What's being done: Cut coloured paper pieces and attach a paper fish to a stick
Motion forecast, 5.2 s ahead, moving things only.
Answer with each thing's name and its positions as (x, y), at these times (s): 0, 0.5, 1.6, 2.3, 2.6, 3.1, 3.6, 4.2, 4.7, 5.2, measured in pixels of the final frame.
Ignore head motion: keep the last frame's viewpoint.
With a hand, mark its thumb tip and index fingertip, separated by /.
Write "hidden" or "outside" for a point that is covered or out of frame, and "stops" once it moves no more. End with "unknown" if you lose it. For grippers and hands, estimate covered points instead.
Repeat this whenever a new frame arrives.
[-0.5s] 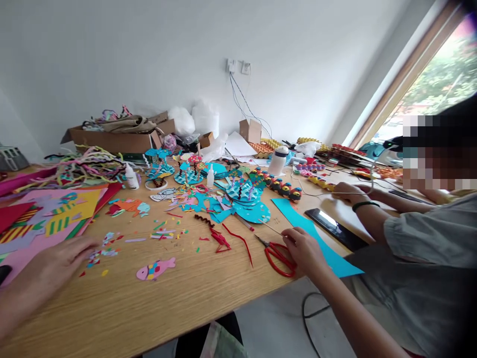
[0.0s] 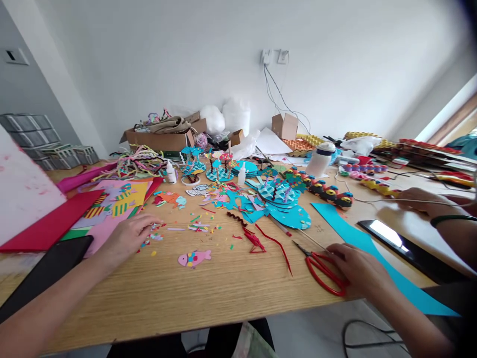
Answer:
red-handled scissors: (320, 267) (319, 263) (250, 213) (226, 204) (226, 204) (229, 207) (224, 205) (214, 230) (222, 246) (224, 244)
tiny green paper piece: hidden hidden (224, 214) (218, 215) (217, 217) (215, 213) (220, 218) (208, 215) (211, 214) (213, 214)
left hand: (151, 226)/(161, 225) (217, 225)/(221, 229) (227, 216)/(224, 217) (219, 215)/(220, 214) (219, 217)/(217, 219) (217, 213)/(215, 215) (221, 220)/(221, 222) (211, 216)/(210, 219) (215, 216)/(213, 219) (217, 220)/(217, 223)
right hand: (330, 251)/(325, 253) (325, 273)/(326, 270) (231, 220)/(238, 216) (216, 216)/(224, 211) (217, 218)/(223, 213) (226, 217)/(226, 215) (221, 218)/(227, 214) (222, 224)/(228, 235) (221, 238)/(227, 248) (223, 237)/(228, 249)

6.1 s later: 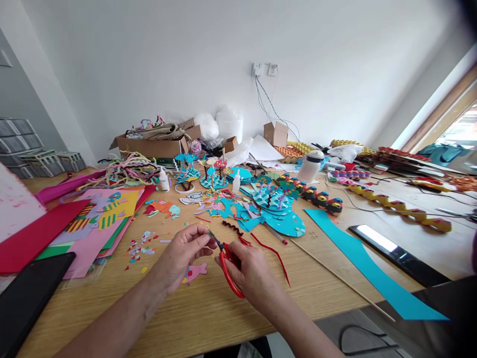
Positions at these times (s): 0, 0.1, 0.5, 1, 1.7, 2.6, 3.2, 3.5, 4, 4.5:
red-handled scissors: (227, 265) (227, 265) (228, 265) (224, 232) (228, 228) (227, 235) (224, 261) (225, 261) stops
left hand: (212, 235)/(212, 238) (212, 236)/(211, 239) (211, 235)/(209, 238) (214, 242)/(212, 244) (221, 241)/(217, 241) (217, 237)/(214, 239) (215, 232)/(215, 233) (216, 233)/(217, 235) (215, 236)/(216, 238) (211, 234)/(211, 235)
right hand: (222, 257)/(230, 267) (222, 256)/(231, 268) (224, 258)/(232, 269) (219, 239)/(219, 233) (216, 235)/(222, 229) (216, 237)/(223, 238) (220, 250)/(226, 258) (221, 250)/(228, 260) (223, 253)/(229, 263) (224, 255)/(231, 265)

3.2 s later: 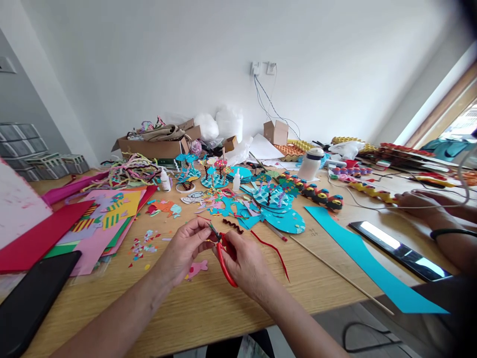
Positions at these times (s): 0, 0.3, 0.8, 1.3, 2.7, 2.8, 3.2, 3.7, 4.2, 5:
long wooden stick: (340, 274) (340, 274) (340, 274) (340, 274) (340, 274) (340, 274) (340, 274) (340, 274) (334, 267) (309, 310)
red-handled scissors: (223, 257) (225, 257) (226, 258) (226, 260) (224, 260) (224, 261) (232, 259) (307, 279) (311, 280) (311, 280)
tiny green paper piece: (210, 226) (211, 226) (211, 229) (210, 231) (208, 231) (208, 232) (204, 234) (196, 243) (193, 246) hidden
left hand: (214, 229)/(214, 231) (215, 230)/(216, 232) (215, 233)/(215, 235) (210, 232)/(210, 233) (210, 232)/(210, 234) (210, 233)/(209, 234) (206, 232)/(204, 233) (200, 247)/(197, 246) (198, 252)/(195, 251) (191, 271)/(193, 277)
right hand: (220, 246)/(225, 255) (221, 247)/(227, 256) (222, 250)/(229, 259) (223, 251)/(231, 262) (221, 252)/(226, 263) (221, 252)/(227, 263) (228, 251)/(235, 260) (306, 273)/(312, 281) (330, 262)/(329, 266) (310, 266)/(301, 263)

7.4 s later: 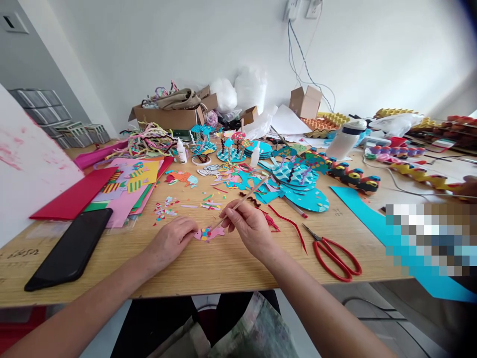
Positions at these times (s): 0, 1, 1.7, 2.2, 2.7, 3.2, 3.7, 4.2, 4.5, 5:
long wooden stick: (231, 211) (223, 208) (220, 204) (222, 205) (220, 204) (218, 203) (218, 201) (231, 203) (222, 204) (230, 204)
right hand: (226, 209)/(224, 217) (215, 215)/(213, 223) (211, 214)/(212, 222) (212, 214)/(212, 223) (210, 215)/(211, 223) (208, 214)/(208, 222) (206, 212)/(208, 222) (219, 208)/(218, 219) (212, 214)/(213, 225) (219, 212)/(217, 222)

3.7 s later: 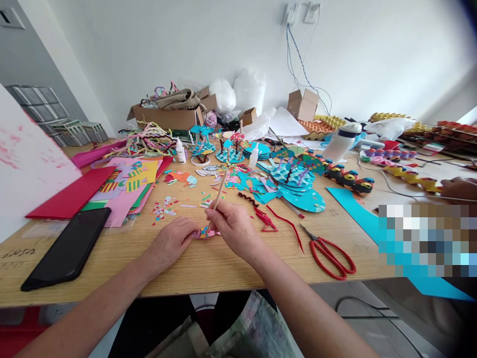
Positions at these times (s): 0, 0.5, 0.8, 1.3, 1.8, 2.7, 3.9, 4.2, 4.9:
long wooden stick: (218, 201) (231, 202) (222, 204) (229, 204) (293, 238) (262, 229) (275, 253) stops
left hand: (197, 234)/(200, 237) (194, 234)/(200, 239) (195, 234)/(199, 239) (194, 234)/(199, 240) (178, 217)/(181, 218) (200, 201)/(202, 205) (220, 196)/(224, 199) stops
right hand: (206, 212)/(208, 221) (219, 208)/(218, 218) (212, 213)/(213, 224) (218, 211)/(217, 221) (281, 226)/(267, 215) (269, 235)/(258, 224) (271, 231)/(267, 237) (270, 233)/(266, 241) (267, 228)/(263, 235)

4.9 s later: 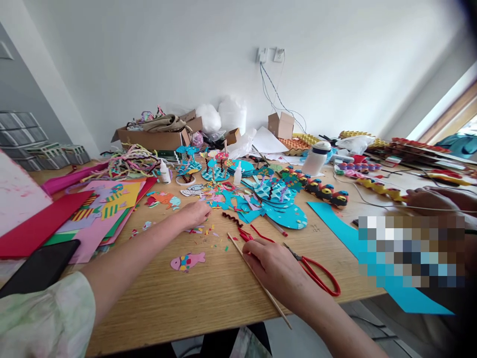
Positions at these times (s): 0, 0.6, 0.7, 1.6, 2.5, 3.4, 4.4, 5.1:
red-handled scissors: (314, 271) (314, 271) (314, 271) hidden hidden hidden (308, 272) (251, 291)
small green paper scrap: hidden hidden hidden hidden hidden (211, 208) (214, 226) (220, 231)
left hand: (203, 215)/(207, 219) (203, 216)/(208, 219) (203, 216)/(208, 218) (185, 217)/(186, 215) (204, 218)/(205, 217) (208, 213)/(208, 215) (218, 229)/(213, 230) (219, 232)/(217, 232)
right hand: (248, 252)/(246, 259) (247, 248)/(247, 257) (248, 245)/(247, 255) (204, 220)/(205, 215) (209, 213)/(207, 216) (215, 210)/(214, 213) (317, 274)/(316, 279) (241, 271)/(244, 284)

